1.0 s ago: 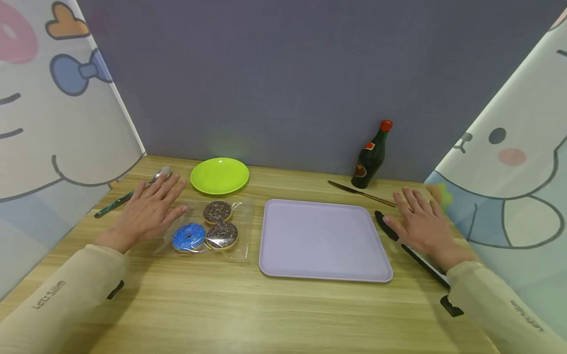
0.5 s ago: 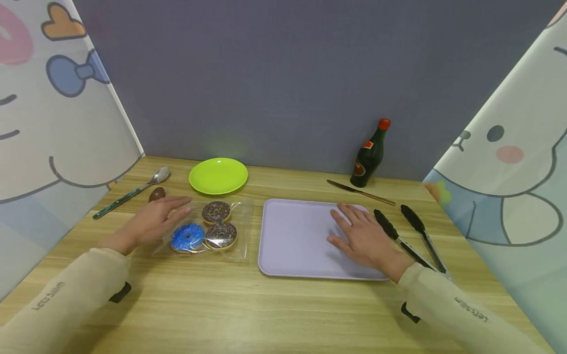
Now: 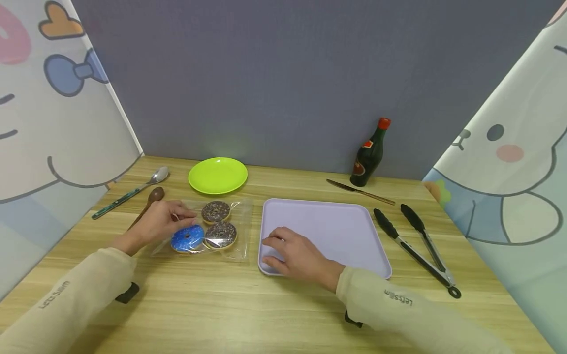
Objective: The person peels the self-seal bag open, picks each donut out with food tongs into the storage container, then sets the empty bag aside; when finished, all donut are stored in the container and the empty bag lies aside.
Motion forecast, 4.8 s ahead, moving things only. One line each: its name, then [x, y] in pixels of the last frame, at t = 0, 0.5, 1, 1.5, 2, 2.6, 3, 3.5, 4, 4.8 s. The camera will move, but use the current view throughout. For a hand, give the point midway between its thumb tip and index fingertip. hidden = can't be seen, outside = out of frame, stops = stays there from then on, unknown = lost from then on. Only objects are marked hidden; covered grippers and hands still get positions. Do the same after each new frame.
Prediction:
right hand: [261, 256] [236, 265] [238, 265] [247, 262] [254, 262] [249, 252] [238, 246] [243, 246] [257, 246] [257, 236]

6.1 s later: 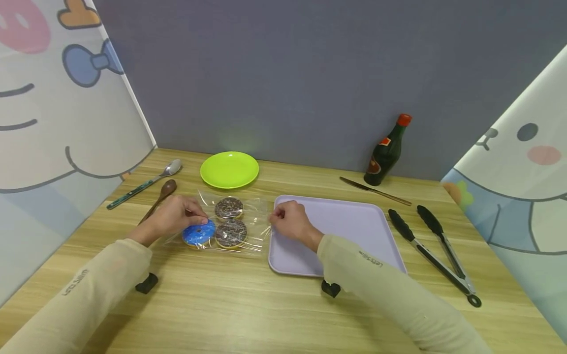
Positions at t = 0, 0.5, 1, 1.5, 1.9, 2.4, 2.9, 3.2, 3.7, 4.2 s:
right hand: [269, 222] [273, 221] [259, 212] [262, 210] [272, 208] [278, 208] [270, 230] [269, 237] [269, 242] [276, 239]

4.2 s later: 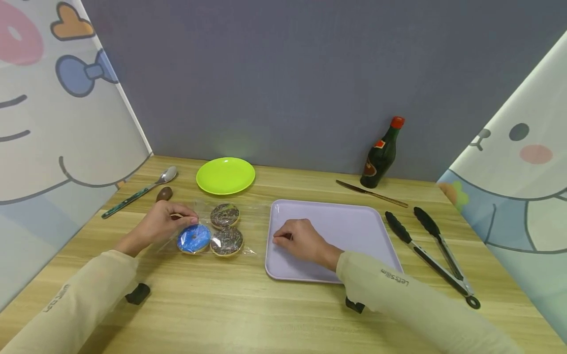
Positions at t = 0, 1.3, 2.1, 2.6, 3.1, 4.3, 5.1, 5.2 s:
black and steel food tongs: [431, 253] [432, 250] [430, 249] [419, 238] [372, 240] [304, 238] [288, 240] [288, 240]
right hand: [272, 244] [439, 250] [438, 261] [426, 246] [376, 247] [306, 244] [288, 244] [287, 244]

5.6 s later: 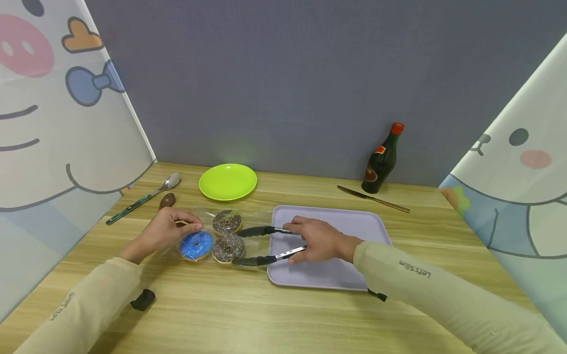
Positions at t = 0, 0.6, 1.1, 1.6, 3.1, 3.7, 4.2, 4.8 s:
chocolate sprinkle donut: [229, 249] [229, 249] [241, 244] [270, 235] [302, 229] stops
black and steel food tongs: [283, 244] [283, 247] [295, 246] [323, 242] [352, 242] [354, 243] [334, 255] [298, 251]
right hand: [283, 248] [284, 251] [297, 251] [326, 248] [356, 249] [358, 250] [337, 262] [302, 259]

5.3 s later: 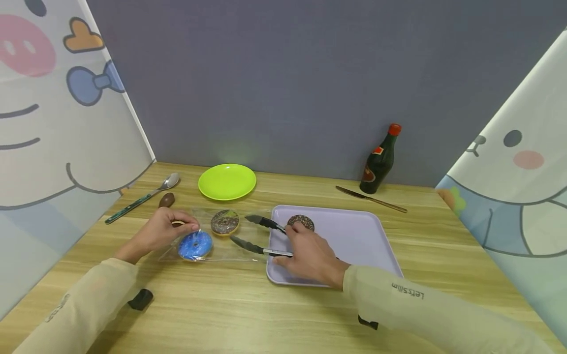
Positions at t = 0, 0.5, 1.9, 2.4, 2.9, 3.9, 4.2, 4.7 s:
chocolate sprinkle donut: [225, 222] [225, 222] [244, 235] [265, 243] [286, 251] [333, 240] [337, 231] [337, 229]
black and steel food tongs: [277, 243] [267, 241] [291, 254] [315, 266] [339, 277] [382, 271] [385, 260] [382, 259]
right hand: [277, 248] [267, 247] [294, 262] [319, 275] [344, 287] [389, 282] [392, 272] [389, 268]

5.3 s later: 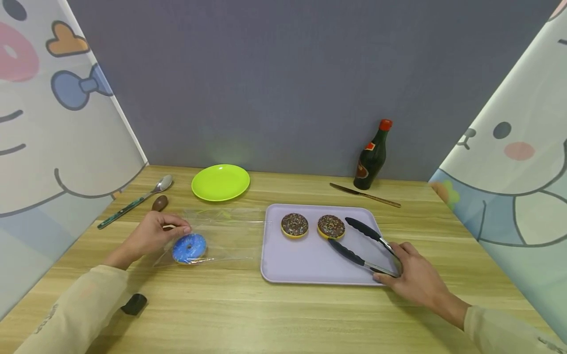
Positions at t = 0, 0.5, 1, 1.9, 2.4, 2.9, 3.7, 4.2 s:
black and steel food tongs: [377, 254] [361, 252] [320, 254] [269, 244] [255, 243] [253, 242] [244, 245] [247, 245]
right hand: [384, 264] [367, 263] [325, 261] [271, 249] [256, 247] [252, 245] stops

